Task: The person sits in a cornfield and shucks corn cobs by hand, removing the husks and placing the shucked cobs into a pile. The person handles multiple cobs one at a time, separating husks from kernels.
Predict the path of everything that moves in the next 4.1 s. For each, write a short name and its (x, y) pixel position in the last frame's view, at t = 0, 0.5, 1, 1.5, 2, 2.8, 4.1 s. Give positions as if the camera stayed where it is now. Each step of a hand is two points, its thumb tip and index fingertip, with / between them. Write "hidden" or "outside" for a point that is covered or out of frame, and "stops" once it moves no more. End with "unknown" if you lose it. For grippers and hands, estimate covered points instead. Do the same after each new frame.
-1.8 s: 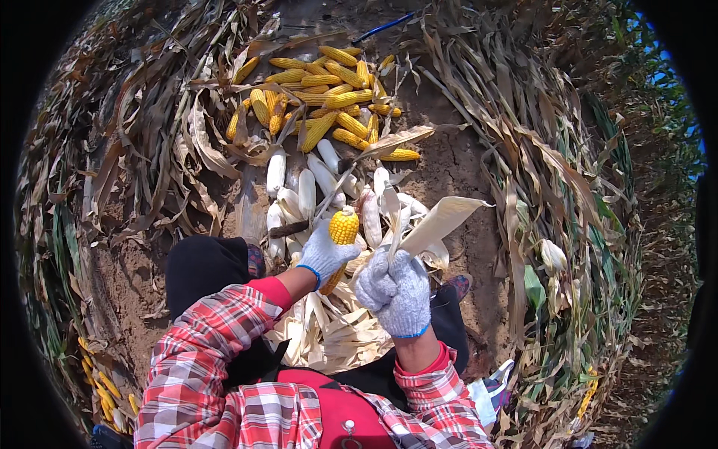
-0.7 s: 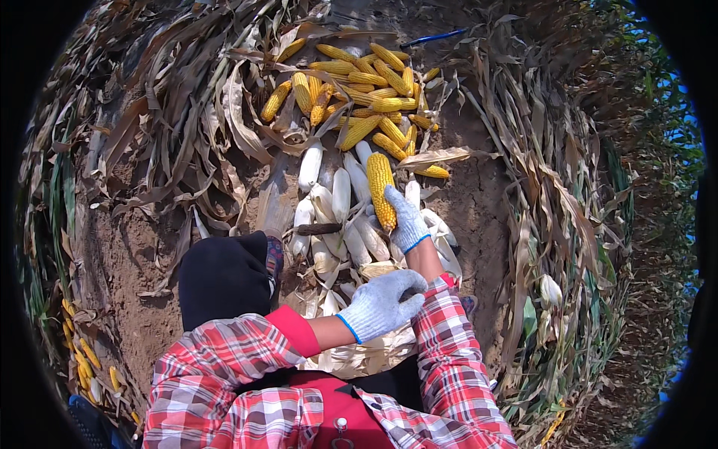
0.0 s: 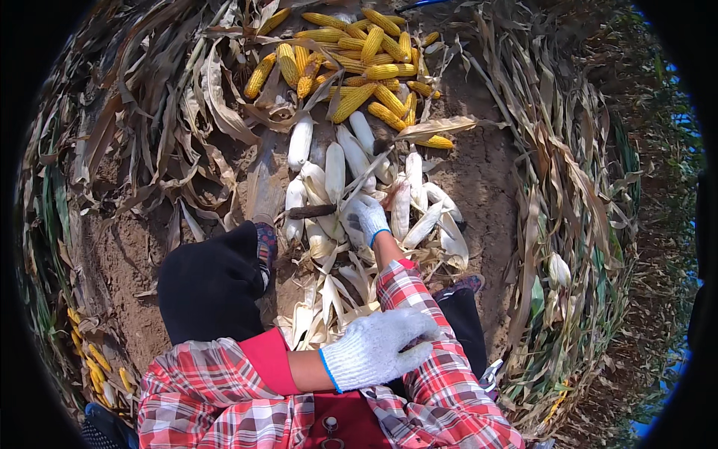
large ear of corn: hidden hidden hidden hidden hidden (390, 294) (379, 306)
left hand: (428, 352)/(432, 336) (425, 351)/(427, 336) (427, 368)/(429, 356) (425, 372)/(430, 360) (410, 390)/(417, 376) (410, 385)/(414, 374) (396, 371)/(399, 353)
right hand: (352, 200)/(352, 198) (361, 190)/(359, 190) (446, 216)/(470, 208) (432, 236)/(440, 235) (401, 282)/(408, 251) (331, 335)/(331, 333) (358, 317)/(371, 305)

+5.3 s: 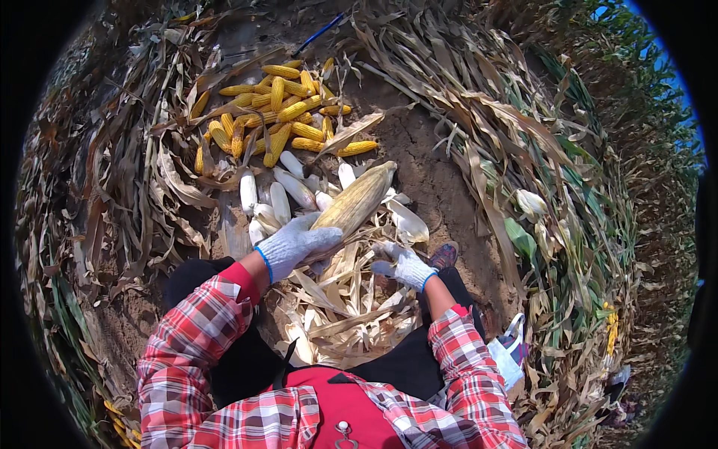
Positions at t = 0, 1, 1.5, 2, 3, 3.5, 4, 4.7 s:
large ear of corn: (350, 207) (347, 181) (339, 185) (331, 188) (315, 172) (357, 148) (334, 161) (304, 184)
brown corn silk tuft: hidden hidden hidden hidden (323, 142) (332, 138) (340, 133) (338, 215)
left hand: (338, 231)/(340, 229) (356, 228)/(355, 224) (355, 230)/(356, 228) (338, 201)/(338, 199) (301, 176)/(314, 188) (337, 215)/(334, 199) (304, 190)/(307, 186) (349, 225)/(334, 200)
right hand: (374, 268)/(378, 248) (358, 206)/(359, 205) (352, 199)/(349, 198) (380, 180)/(365, 180) (313, 249)/(310, 238) (365, 198)/(348, 200) (339, 222)/(341, 212) (301, 276)/(303, 253)

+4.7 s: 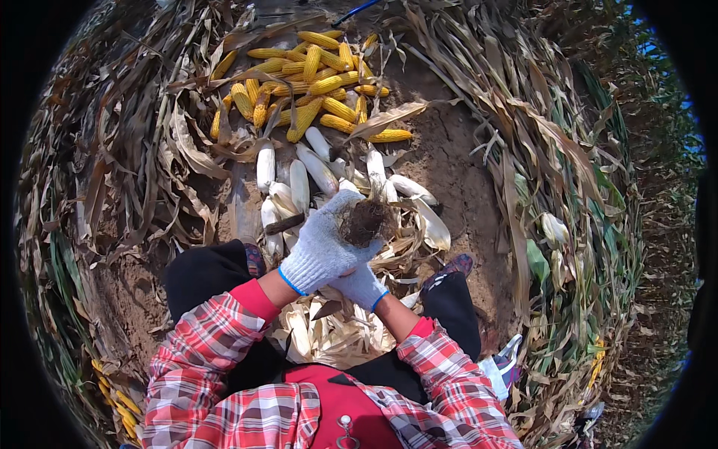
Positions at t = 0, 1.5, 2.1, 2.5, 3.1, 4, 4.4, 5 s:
large ear of corn: (357, 230) (340, 226) (323, 229) (289, 211) (336, 232) (348, 230) (330, 226) (328, 222)
bunch of pale husk leaves: hidden (368, 215) (403, 203) (361, 215) hidden hidden hidden hidden
brown corn silk tuft: (366, 221) (327, 152) hidden hidden (324, 167) (339, 174) (320, 177) (329, 149)
left hand: (381, 242)/(368, 210) (333, 170)/(348, 173) (306, 160)/(331, 172) (256, 154)/(288, 159) (319, 189)/(327, 185) (348, 214)/(353, 205) (344, 215)/(343, 210) (337, 185)/(345, 192)
right hand: (313, 277)/(319, 250) (366, 272)/(372, 236) (425, 226)/(446, 199) (372, 273)/(393, 238) (356, 249)/(352, 239) (374, 233)/(363, 219) (381, 224)/(383, 209) (335, 315)/(321, 288)

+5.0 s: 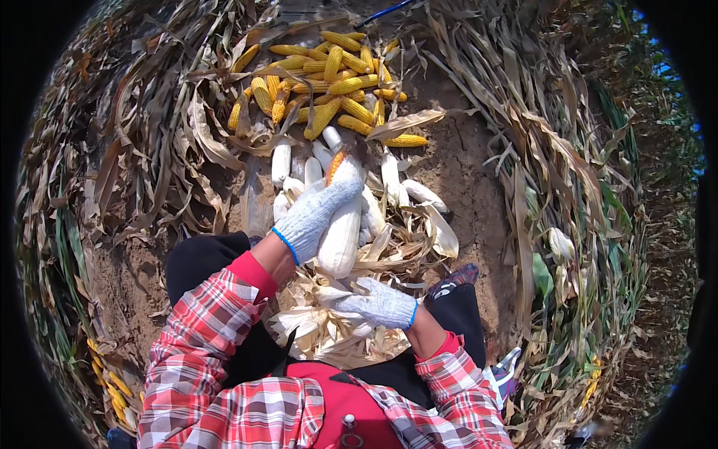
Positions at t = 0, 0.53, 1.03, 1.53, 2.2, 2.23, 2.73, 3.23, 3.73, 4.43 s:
large ear of corn: (342, 219) (360, 248) (374, 256) (366, 257) (355, 248) (357, 249) (358, 253) (360, 247) (358, 244) (349, 242)
brown corn silk tuft: (349, 147) (405, 216) (418, 241) (443, 238) (482, 342) (482, 342) (487, 340) hidden hidden hidden
left hand: (354, 183)/(360, 191) (387, 266)/(379, 231) (385, 278)/(379, 238) (377, 279)/(370, 245) (371, 264)/(366, 235) (372, 264)/(367, 235) (371, 242)/(370, 230) (384, 247)/(384, 232) (380, 256)/(375, 238) (370, 255)/(367, 225)
right hand: (341, 312)/(329, 284) (388, 233)/(374, 226) (417, 227)/(409, 222) (477, 225)/(476, 217) (492, 335)/(502, 332) (492, 337)/(502, 334) (502, 301)/(514, 293) (387, 242)/(382, 224) (379, 233)/(378, 223) (370, 226)/(370, 223)

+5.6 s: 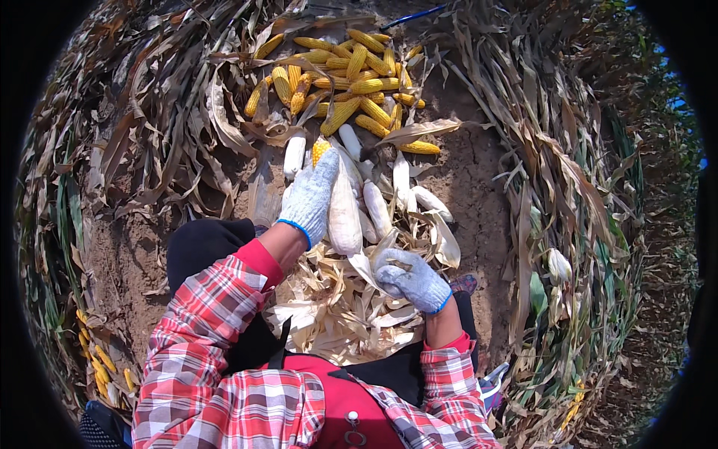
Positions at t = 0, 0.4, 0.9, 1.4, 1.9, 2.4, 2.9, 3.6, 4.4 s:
large ear of corn: (339, 200) (370, 221) (377, 228) (434, 220) (395, 217) (379, 221) (380, 228) (377, 221) (363, 216)
left hand: (327, 154)/(337, 159) (359, 200)/(366, 200) (359, 200)/(360, 200) (395, 272)/(390, 271) (395, 250)/(385, 224) (389, 254)/(390, 228) (387, 257)/(385, 228) (380, 235)/(383, 226) (371, 205)/(376, 207)
right hand: (380, 271)/(375, 270) (357, 259)/(367, 232) (367, 260)/(365, 237) (443, 214)/(421, 210) (406, 227)/(389, 218) (388, 236)/(393, 223) (391, 236)/(392, 236) (397, 237)/(400, 235) (392, 244)/(391, 223)

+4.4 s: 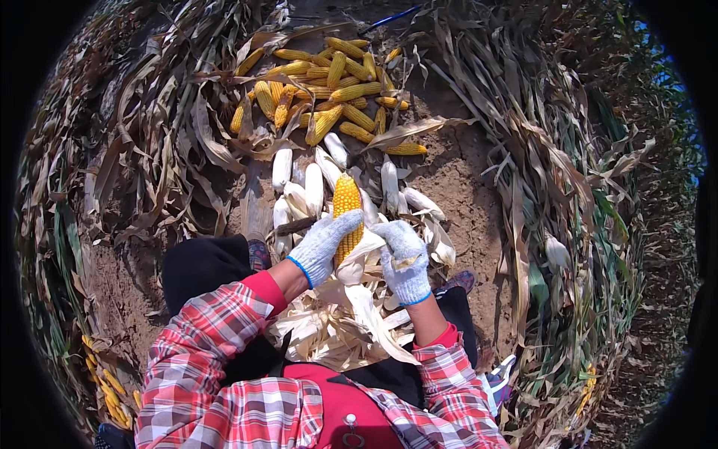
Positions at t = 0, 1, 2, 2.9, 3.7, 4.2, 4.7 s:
large ear of corn: (348, 222) (362, 217) (442, 214) (344, 258) (340, 273) (358, 273) (361, 263)
left hand: (354, 211)/(361, 212) (359, 217)/(359, 210) (353, 223)/(350, 217) (368, 247)/(365, 244) (373, 270)/(374, 253) (374, 272)/(374, 257) (367, 281)/(373, 250)
right hand: (380, 247)/(377, 227) (350, 263)/(351, 244) (408, 219)/(418, 200) (376, 255)/(375, 243) (372, 247)/(364, 235) (432, 216)/(415, 230) (378, 244)/(375, 238)

